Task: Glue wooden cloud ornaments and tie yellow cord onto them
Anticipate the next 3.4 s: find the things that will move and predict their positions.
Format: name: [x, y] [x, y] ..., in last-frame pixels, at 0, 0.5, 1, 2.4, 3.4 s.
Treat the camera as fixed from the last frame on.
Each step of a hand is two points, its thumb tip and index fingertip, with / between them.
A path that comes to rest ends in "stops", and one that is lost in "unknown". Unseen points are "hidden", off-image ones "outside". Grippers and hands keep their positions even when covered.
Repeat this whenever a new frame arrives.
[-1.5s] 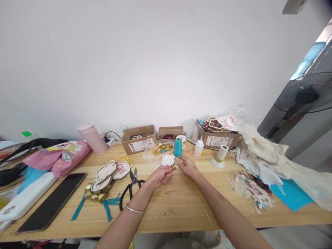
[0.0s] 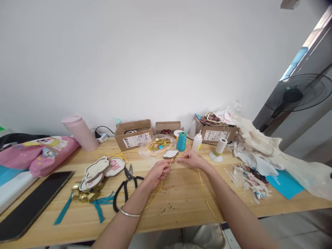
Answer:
long yellow cord: [199, 174] [198, 179] [199, 180] [196, 181] [203, 192]
left hand: [173, 165]/[175, 161] [176, 165]/[178, 165] [176, 161]/[177, 162] stops
right hand: [178, 160]/[183, 165] [177, 158]/[177, 163] [178, 155]/[177, 158] [179, 164]/[175, 166] [176, 160]/[173, 161]

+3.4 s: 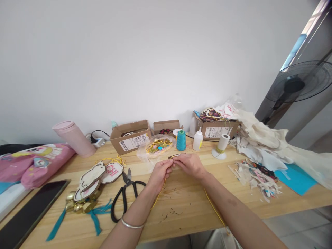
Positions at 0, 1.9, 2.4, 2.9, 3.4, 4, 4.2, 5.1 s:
long yellow cord: [206, 194] [193, 191] [193, 187] [199, 184] [214, 192] [211, 186] [210, 187] [215, 199]
left hand: [175, 160]/[175, 166] [177, 162]/[173, 157] [178, 165]/[176, 159] [179, 165]/[177, 163] [176, 162]/[177, 161] [176, 163]/[178, 162] [177, 165]/[179, 164] [178, 164]/[178, 166]
right hand: [175, 161]/[173, 162] [187, 166]/[193, 175] [178, 158]/[177, 164] [178, 160]/[176, 161] [184, 156]/[180, 156] [181, 159]/[179, 162] [179, 161]/[178, 163] [179, 159]/[177, 160]

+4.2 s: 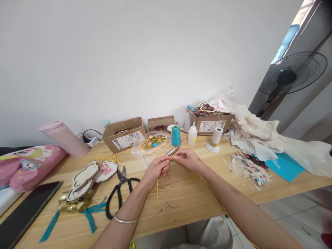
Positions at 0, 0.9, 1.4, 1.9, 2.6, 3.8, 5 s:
long yellow cord: [203, 180] [208, 191] [217, 204] stops
right hand: [173, 156]/[172, 159] [173, 155]/[171, 156] [174, 154]/[172, 155] [175, 152]/[173, 152] [176, 151]/[173, 151] [174, 153]/[172, 154] [174, 160]/[169, 155]

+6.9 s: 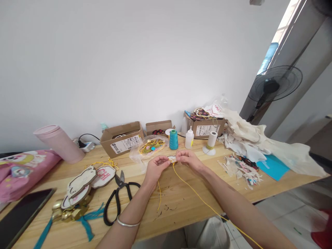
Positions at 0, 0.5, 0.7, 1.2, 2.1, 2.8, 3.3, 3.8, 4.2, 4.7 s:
long yellow cord: [191, 187] [189, 178] [193, 184] [196, 183] [199, 187] [200, 189] [203, 186] [204, 185] stops
left hand: [172, 161]/[168, 160] [170, 160]/[167, 157] [170, 160]/[167, 156] [170, 159]/[170, 154] [171, 160]/[171, 157] [175, 162]/[176, 165] stops

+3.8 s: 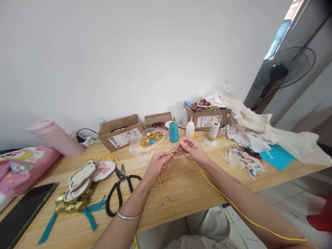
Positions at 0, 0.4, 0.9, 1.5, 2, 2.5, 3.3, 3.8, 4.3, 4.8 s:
right hand: [181, 142]/[180, 144] [182, 141]/[183, 143] [181, 142]/[181, 144] [181, 142]/[180, 144] [182, 142]/[182, 144] [180, 146]/[178, 147] [182, 141]/[181, 144] [183, 140]/[182, 143] [184, 140]/[185, 146] [173, 159]/[165, 153]

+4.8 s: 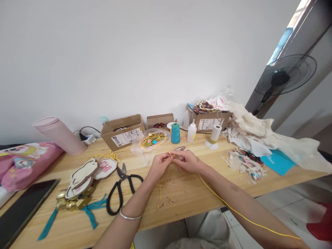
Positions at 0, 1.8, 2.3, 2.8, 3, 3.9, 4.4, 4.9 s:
long yellow cord: [204, 183] [223, 189] [190, 182] [195, 181] [195, 180] [195, 177] stops
left hand: [175, 157]/[178, 158] [175, 158]/[172, 153] [174, 157]/[172, 153] [176, 158]/[177, 158] [175, 157]/[177, 157] [175, 156]/[174, 156] stops

